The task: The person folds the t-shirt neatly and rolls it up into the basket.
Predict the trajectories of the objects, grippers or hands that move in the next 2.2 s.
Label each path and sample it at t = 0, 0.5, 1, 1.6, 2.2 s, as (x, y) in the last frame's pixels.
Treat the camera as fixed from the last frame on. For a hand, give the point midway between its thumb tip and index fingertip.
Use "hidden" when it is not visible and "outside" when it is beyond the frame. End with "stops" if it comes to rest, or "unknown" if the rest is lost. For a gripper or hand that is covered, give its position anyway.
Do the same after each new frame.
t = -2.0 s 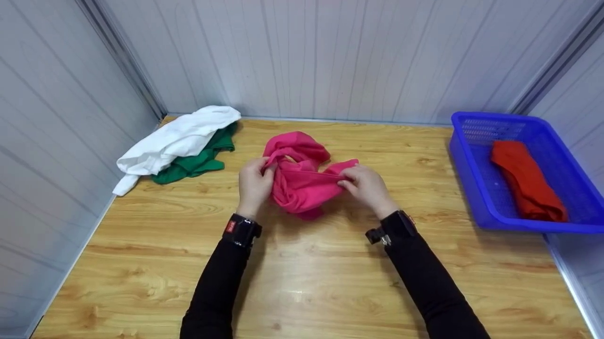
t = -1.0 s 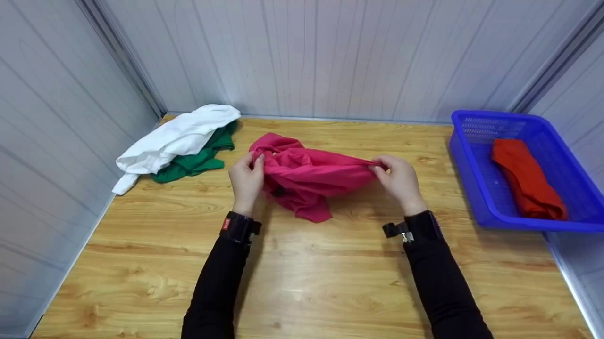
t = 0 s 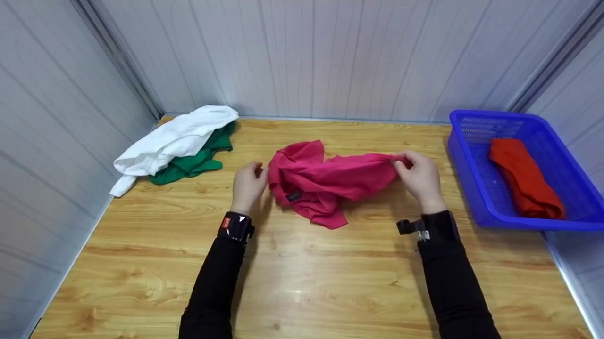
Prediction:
left hand: (263, 165) (272, 177) (271, 172) (251, 155) (234, 140)
right hand: (393, 158) (391, 162) (389, 162) (411, 153) (429, 144)

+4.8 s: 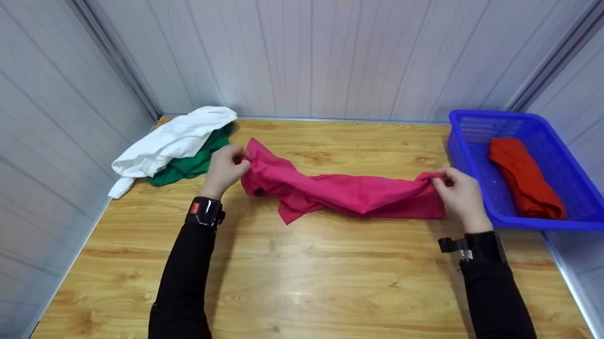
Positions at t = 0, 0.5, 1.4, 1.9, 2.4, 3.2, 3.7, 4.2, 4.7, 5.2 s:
pink t-shirt: (338, 192) (335, 194) (336, 195) (336, 195) (336, 195) (336, 195) (336, 195) (337, 193) (338, 179) (342, 173)
left hand: (243, 159) (248, 183) (244, 192) (241, 173) (252, 168) (258, 173) (257, 182) (249, 165) (241, 147) (235, 133)
right hand: (431, 175) (421, 195) (423, 204) (423, 194) (419, 182) (415, 188) (413, 189) (421, 177) (438, 157) (453, 148)

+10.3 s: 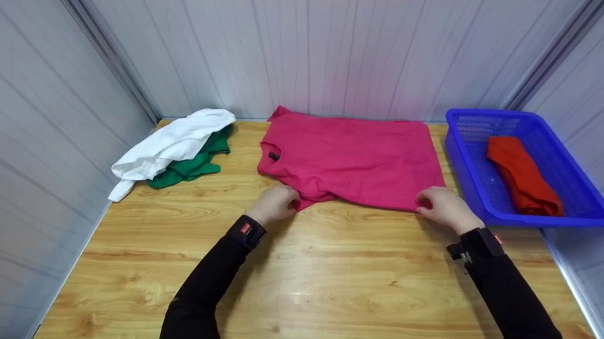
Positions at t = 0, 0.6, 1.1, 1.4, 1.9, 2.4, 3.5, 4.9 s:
left hand: (292, 205) (288, 205) (281, 204) (276, 193) (262, 176) (241, 156) (251, 157) (237, 156)
right hand: (415, 204) (415, 209) (414, 208) (416, 203) (416, 190) (412, 188) (400, 189) (418, 193)

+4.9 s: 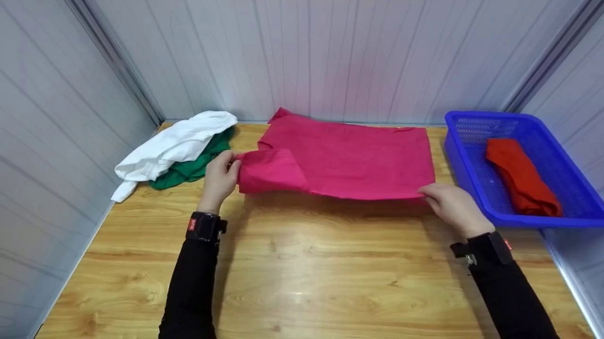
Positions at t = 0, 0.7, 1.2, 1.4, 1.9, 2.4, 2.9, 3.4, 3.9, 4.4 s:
pink t-shirt: (340, 163) (336, 168) (336, 175) (335, 180) (338, 183) (339, 183) (339, 184) (339, 182) (336, 165) (343, 156)
left hand: (239, 157) (231, 155) (233, 154) (237, 158) (250, 176) (263, 195) (263, 208) (258, 204) (248, 168) (240, 138)
right hand: (417, 194) (426, 184) (422, 185) (417, 189) (411, 199) (407, 213) (409, 221) (410, 213) (424, 170) (441, 141)

